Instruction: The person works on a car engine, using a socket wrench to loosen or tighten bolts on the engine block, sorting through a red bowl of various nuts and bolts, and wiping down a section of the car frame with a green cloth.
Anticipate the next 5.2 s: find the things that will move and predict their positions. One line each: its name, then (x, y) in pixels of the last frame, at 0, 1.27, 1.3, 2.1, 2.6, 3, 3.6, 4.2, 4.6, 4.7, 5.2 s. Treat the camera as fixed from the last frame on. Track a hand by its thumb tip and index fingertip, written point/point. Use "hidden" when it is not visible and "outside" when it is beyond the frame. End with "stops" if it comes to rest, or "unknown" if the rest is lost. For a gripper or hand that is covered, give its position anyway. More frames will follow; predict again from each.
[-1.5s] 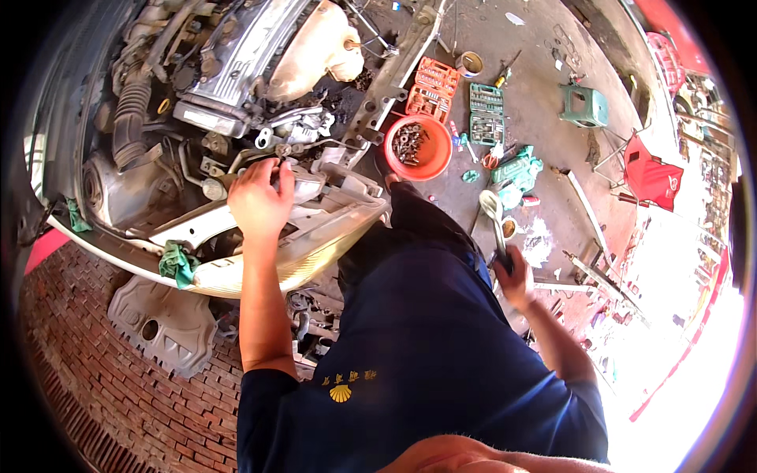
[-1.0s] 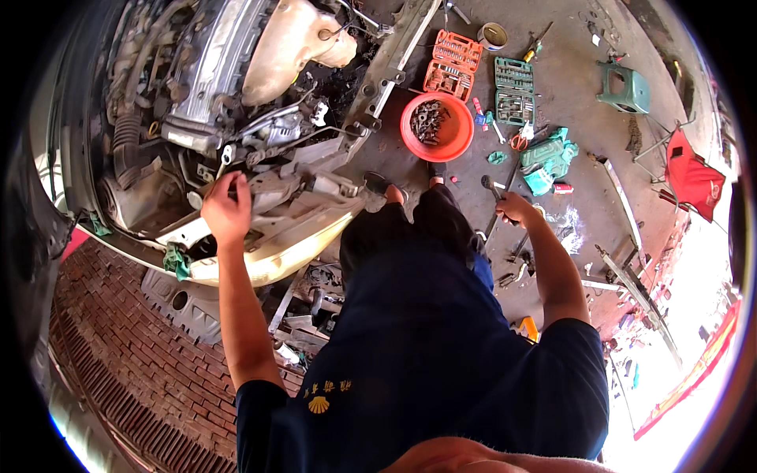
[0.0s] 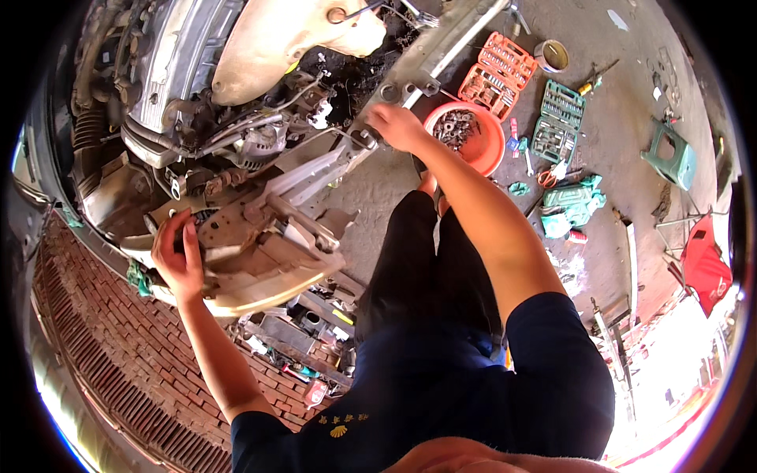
thin bent metal pipe with end fitting: (274, 110) (274, 110) (274, 110) (291, 113) (292, 118) (299, 126) (304, 120) (301, 129) (300, 130) (300, 130) (307, 130)
left hand: (186, 221)/(185, 209) (187, 238)/(181, 225) (190, 240)/(182, 227) (324, 83)/(329, 85) (317, 86)/(322, 84) (339, 105)/(335, 107) (341, 102)/(334, 99) (341, 105)/(336, 102) (341, 103)/(336, 100) (341, 103)/(336, 101) (327, 85)/(321, 84)
right hand: (373, 118)/(374, 116) (328, 57)/(325, 51) (329, 61)/(326, 56) (354, 89)/(346, 87) (347, 75)/(337, 76) (355, 89)/(347, 91) (348, 92)/(343, 92) (344, 91)/(335, 89) (341, 90)/(338, 90) (341, 90)/(338, 91) (332, 80)/(324, 72)

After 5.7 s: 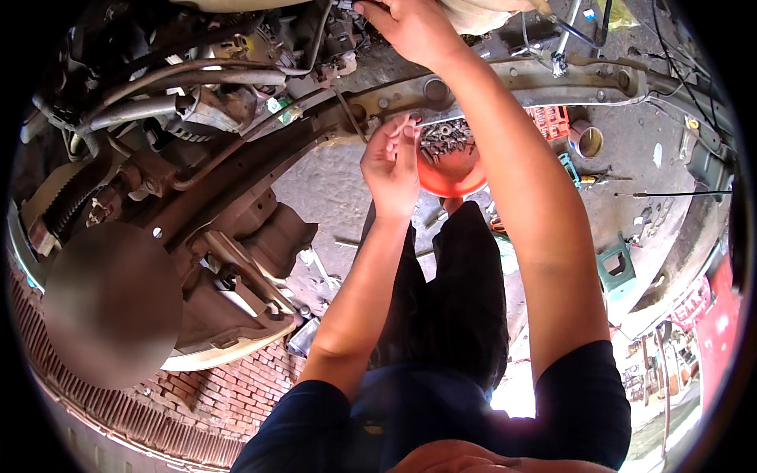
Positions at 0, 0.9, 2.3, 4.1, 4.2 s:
thin bent metal pipe with end fitting: (303, 72) (297, 69) (246, 49) stops
left hand: (409, 127)/(407, 115) (405, 161)/(406, 151) (407, 186)/(411, 179) (395, 308)/(420, 286) (370, 332)/(390, 317)
right hand: (359, 4)/outside (359, 6)/(356, 1) (380, 34)/(379, 28) (515, 269)/(514, 259) (516, 265)/(515, 255)

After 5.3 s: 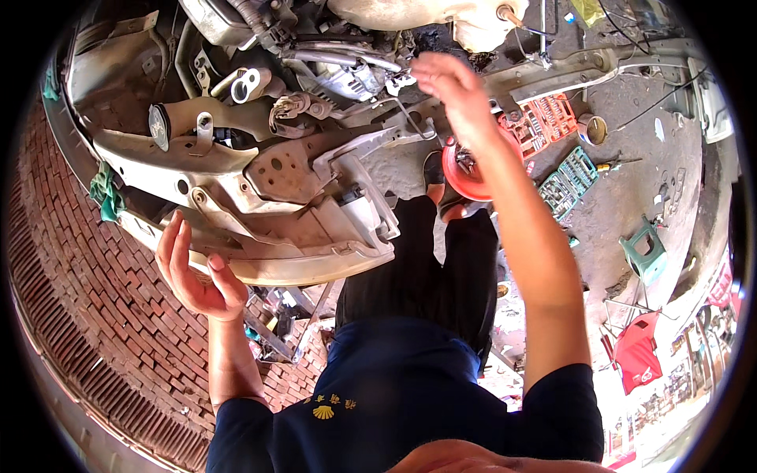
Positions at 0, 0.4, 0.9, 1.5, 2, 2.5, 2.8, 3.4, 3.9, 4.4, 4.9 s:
green cloth: (105, 193) (105, 193) (105, 193) (105, 193) (116, 185) (123, 188) (123, 187) (117, 185) (116, 183) stops
left hand: (213, 254)/(178, 222) (208, 248)/(183, 215) (218, 257)/(188, 226) (98, 232)/(86, 191) (117, 216)/(114, 185) (128, 228)/(120, 201) (128, 225)/(120, 201) (114, 193)/(113, 169) (121, 191)/(115, 167) (122, 190)/(112, 173) (123, 192)/(109, 174)
right hand: (421, 83)/(409, 63) (385, 110)/(380, 89) (410, 117)/(405, 106) (405, 201)/(411, 183) (317, 125)/(342, 87) (304, 114)/(325, 87) (300, 103)/(313, 73) (323, 161)/(355, 122) (353, 210)/(361, 191) (374, 205)/(381, 192) (370, 207)/(377, 194)

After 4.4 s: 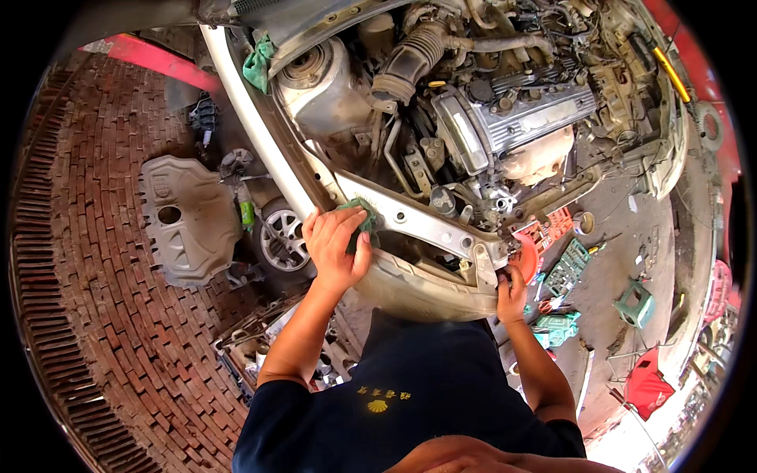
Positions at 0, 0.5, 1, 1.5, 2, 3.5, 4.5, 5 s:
green cloth: (358, 220) (357, 220) (361, 218) (364, 217) (366, 216) (380, 248) (341, 225) (342, 223)
left hand: (362, 233)/(363, 215) (363, 234)/(361, 214) (365, 236)/(363, 218) (371, 238)/(368, 223) (372, 241)/(369, 229) (396, 306)/(356, 252) (367, 247)/(357, 222) (369, 243)/(363, 219)
right hand: (502, 276)/(503, 269) (503, 276)/(503, 270) (510, 275)/(507, 269) (526, 272)/(526, 268) (528, 282)/(532, 273) (396, 263)/(386, 227) (408, 154)/(411, 154) (409, 151)/(413, 154)

